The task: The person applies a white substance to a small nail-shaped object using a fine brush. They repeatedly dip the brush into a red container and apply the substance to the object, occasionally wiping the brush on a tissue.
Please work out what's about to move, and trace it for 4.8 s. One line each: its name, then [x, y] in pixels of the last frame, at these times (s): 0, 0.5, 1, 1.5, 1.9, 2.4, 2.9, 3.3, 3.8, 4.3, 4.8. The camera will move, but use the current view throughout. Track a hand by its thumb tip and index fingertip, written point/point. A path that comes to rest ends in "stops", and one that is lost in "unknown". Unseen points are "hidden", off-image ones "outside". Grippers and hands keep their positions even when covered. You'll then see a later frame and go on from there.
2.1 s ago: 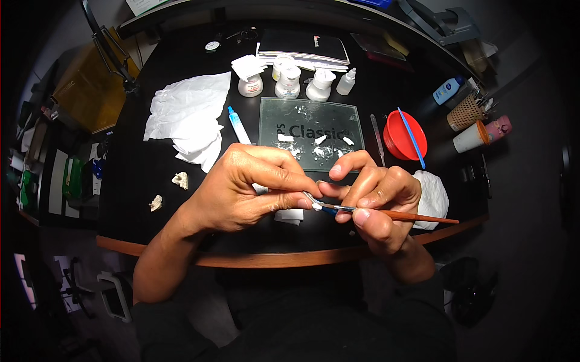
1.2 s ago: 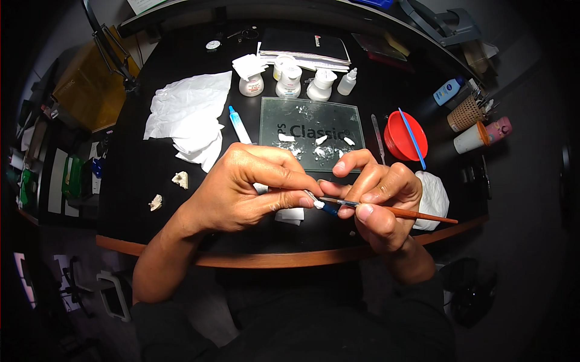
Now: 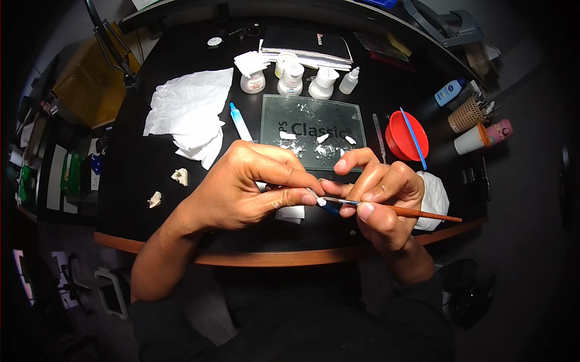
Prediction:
fine brush with orange-brown handle: [392, 210] [394, 210] [394, 209] [403, 215] [381, 230] [372, 229] [370, 229] [394, 227] [407, 200] stops
metal tweezers with small white dental crown: [317, 197] [317, 197] [317, 198] [322, 185] [324, 173] [323, 175] [323, 174] [324, 172] [310, 166] [315, 176] [316, 177]
right hand: [361, 202]/[370, 203] [359, 202]/[371, 203] [361, 201]/[374, 199] [369, 197]/[383, 192] [351, 203]/[362, 200] [345, 203]/[357, 205] [341, 200]/[354, 204] [362, 203]/[373, 200] [376, 184]/[382, 178] [376, 182]/[379, 183] [373, 187]/[384, 187]

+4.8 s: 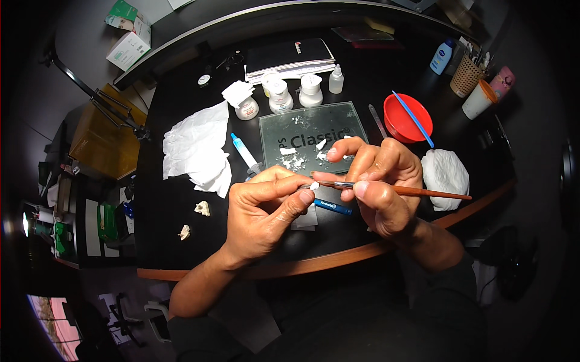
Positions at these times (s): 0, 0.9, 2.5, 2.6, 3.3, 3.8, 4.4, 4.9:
fine brush with orange-brown handle: [396, 190] [369, 222] [396, 177] stops
metal tweezers with small white dental crown: [310, 186] [288, 216] [302, 184] stops
left hand: [310, 197]/[316, 183] [294, 178]/[317, 185] [296, 195]/[300, 178] stops
right hand: [361, 185]/[373, 183] [331, 195]/[343, 198] [368, 169]/[374, 169] stops

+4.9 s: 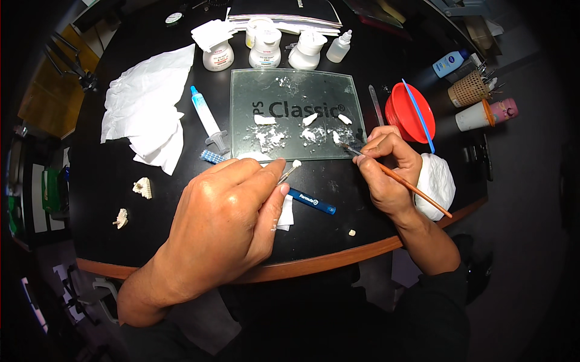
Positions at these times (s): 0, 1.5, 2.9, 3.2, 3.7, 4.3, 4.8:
fine brush with orange-brown handle: [396, 177] [385, 228] [361, 238] [362, 240] [361, 238] [356, 236] [355, 236]
metal tweezers with small white dental crown: [288, 173] [297, 173] [304, 177] [306, 180] [306, 174] stops
left hand: [280, 187]/[286, 164] [297, 189]/[307, 184] [306, 204]/[311, 186] [310, 204]/[314, 184] [313, 199]/[319, 189] stops
right hand: [361, 160]/[367, 161] [358, 202]/[373, 199] [339, 212]/[351, 219] [340, 215]/[351, 225] [341, 220]/[353, 218] [335, 217]/[344, 217] [334, 215]/[342, 216]

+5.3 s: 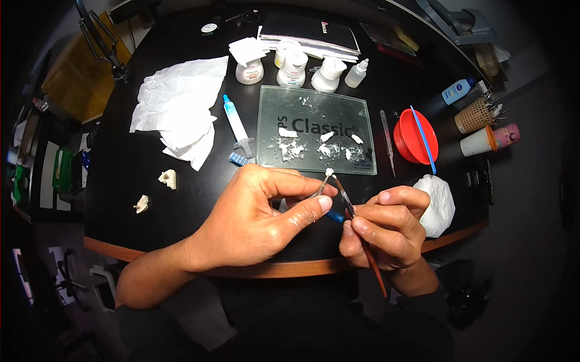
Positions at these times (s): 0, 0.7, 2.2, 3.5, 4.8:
left hand: [322, 206]/[329, 195] [324, 206]/[328, 195] [322, 205]/[327, 193] [325, 194]/[332, 196] [329, 197]/[334, 194]

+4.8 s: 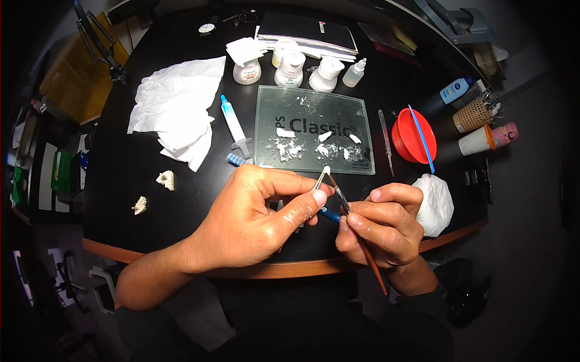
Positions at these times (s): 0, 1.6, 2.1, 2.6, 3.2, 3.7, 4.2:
left hand: [327, 198]/[332, 194] [322, 194]/[331, 198] [325, 196]/[331, 197] [319, 205]/[326, 195] [318, 209]/[325, 194] [321, 204]/[328, 195] [327, 198]/[333, 196]

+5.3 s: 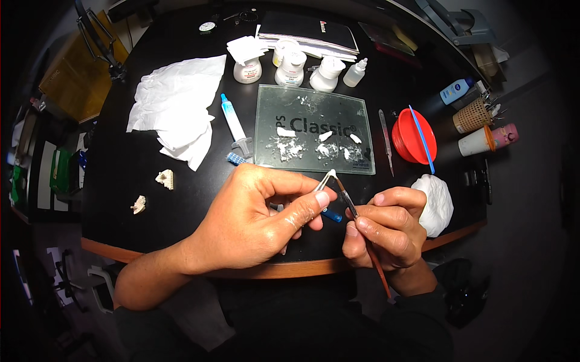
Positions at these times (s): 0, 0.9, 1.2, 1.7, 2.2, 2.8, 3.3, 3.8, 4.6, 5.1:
fine brush with orange-brown handle: [365, 239] [364, 239] [363, 240] [364, 241] [363, 241] [360, 242] [362, 241] [361, 241] [366, 242] [399, 197]
metal tweezers with small white dental crown: [324, 182] [324, 183] [324, 185] [324, 186] [321, 189] [319, 189] [319, 189] [319, 189] [319, 190] [304, 173]
left hand: [326, 197]/[333, 199] [326, 201]/[333, 196] [327, 203]/[334, 194] [324, 207]/[330, 194] [319, 212]/[324, 194] [317, 212]/[323, 193] [316, 213]/[321, 194] [316, 213]/[322, 196] [316, 212]/[322, 195] [315, 193]/[312, 176]

